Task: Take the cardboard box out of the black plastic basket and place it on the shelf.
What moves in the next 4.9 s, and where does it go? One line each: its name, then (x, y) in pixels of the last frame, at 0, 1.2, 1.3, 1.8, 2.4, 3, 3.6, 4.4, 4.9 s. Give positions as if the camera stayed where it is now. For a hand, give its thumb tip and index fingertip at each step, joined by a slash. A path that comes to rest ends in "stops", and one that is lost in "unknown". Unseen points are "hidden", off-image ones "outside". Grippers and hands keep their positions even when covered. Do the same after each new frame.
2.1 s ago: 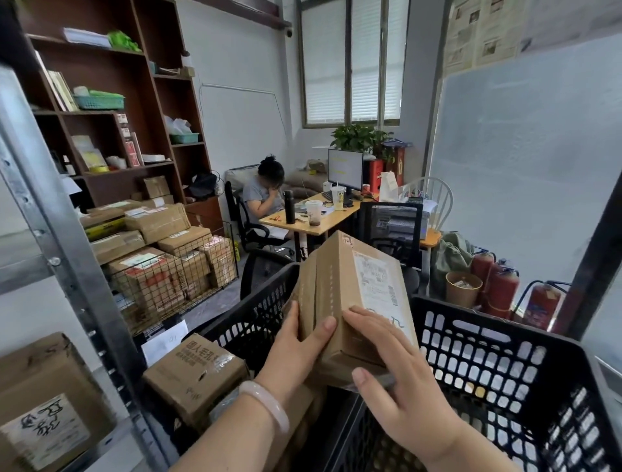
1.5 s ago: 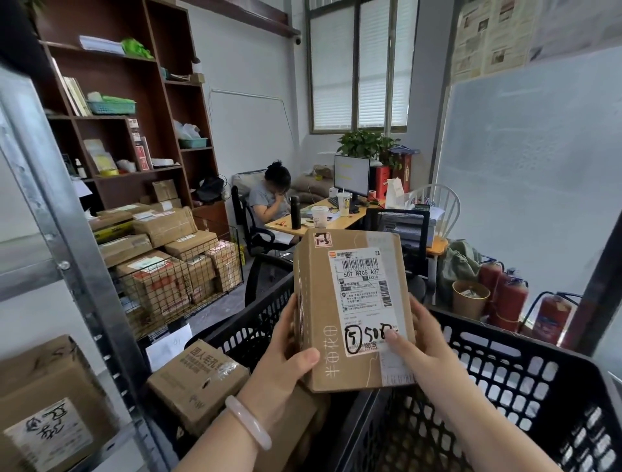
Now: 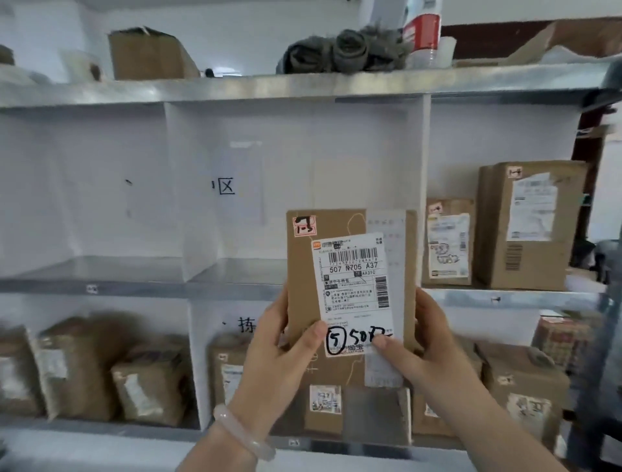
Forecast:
cardboard box marked 5082 with grey tape: (352, 297) (238, 239) (237, 237) stops
left hand: (329, 326)/(317, 283) (230, 256)/(216, 233) (228, 256)/(213, 233) (226, 267)/(203, 228) (461, 427)/(471, 366) outside outside outside outside
right hand: (374, 339)/(400, 279) (246, 259)/(265, 230) (244, 258)/(264, 231) (245, 281)/(256, 242) (450, 449)/(501, 383) outside outside outside outside

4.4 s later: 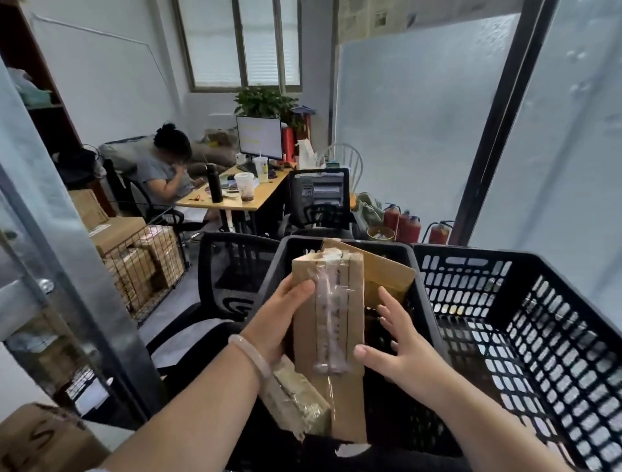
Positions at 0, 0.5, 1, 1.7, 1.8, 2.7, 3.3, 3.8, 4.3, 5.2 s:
small cardboard box with blue-marked label: (328, 311) (340, 294) (337, 275) (352, 331) (338, 320) hidden hidden hidden hidden hidden
left hand: (324, 286)/(324, 273) (341, 299)/(293, 263) (315, 276)/(296, 271) (336, 342)/(309, 287) (326, 340)/(289, 282) unknown
right hand: (355, 354)/(377, 283) (329, 345)/(372, 271) (358, 299)/(378, 272) (379, 292)/(388, 234) (370, 306)/(373, 239) unknown

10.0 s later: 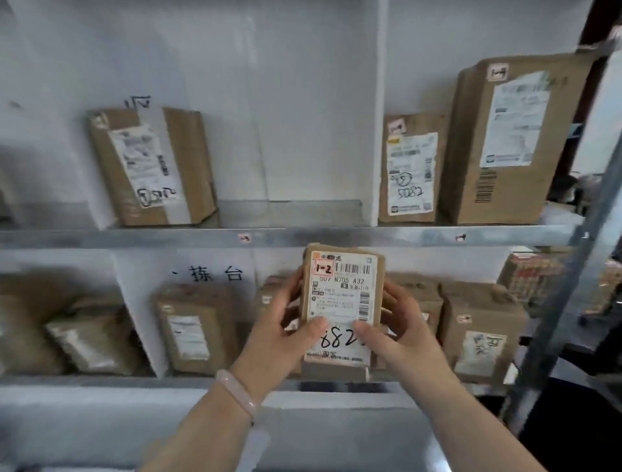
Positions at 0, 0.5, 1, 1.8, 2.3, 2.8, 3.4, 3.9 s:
small cardboard box marked 8825: (341, 307) (96, 308) (31, 255) (70, 199) (81, 195) (81, 195) hidden hidden
left hand: (332, 316)/(312, 267) (29, 331)/(6, 287) outside outside outside (97, 346)/(138, 292) outside outside
right hand: (353, 331)/(374, 280) (52, 331)/(70, 276) outside (7, 203)/(34, 164) (0, 257)/(13, 214) (66, 378)/(141, 307) outside unknown

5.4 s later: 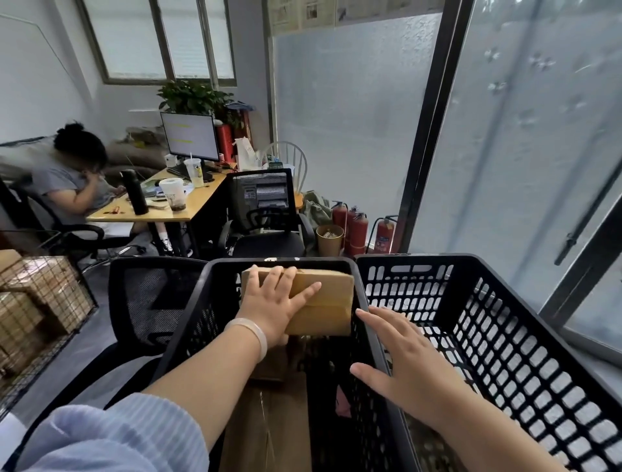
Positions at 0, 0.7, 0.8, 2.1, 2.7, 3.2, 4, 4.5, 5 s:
flat cardboard box with yellow tape: (301, 302) (319, 285) (320, 278) (546, 368) hidden hidden hidden hidden hidden
left hand: (292, 329)/(317, 274) (286, 298)/(267, 260) (286, 295)/(269, 264) (538, 456)/(373, 399) unknown
right hand: (350, 364)/(356, 303) (357, 321)/(372, 265) (370, 317)/(377, 269) (571, 362)/(486, 277) unknown

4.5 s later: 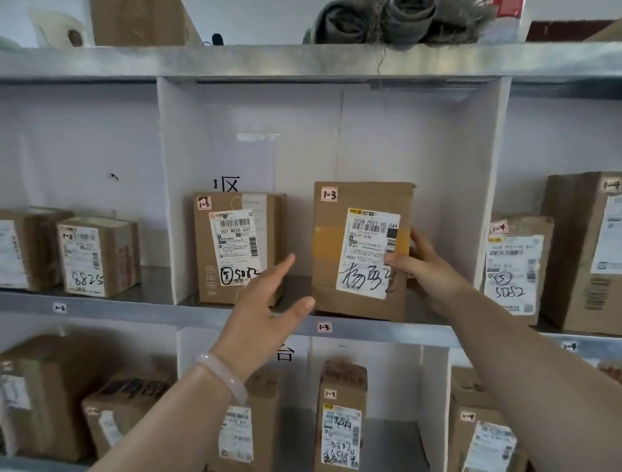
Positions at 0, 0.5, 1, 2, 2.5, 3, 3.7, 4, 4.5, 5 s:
left hand: (316, 302)/(299, 249) (338, 303)/(320, 262) (368, 337)/(354, 279) outside outside outside outside outside unknown
right hand: (381, 262)/(395, 224) (374, 270)/(386, 226) (392, 337)/(413, 265) unknown

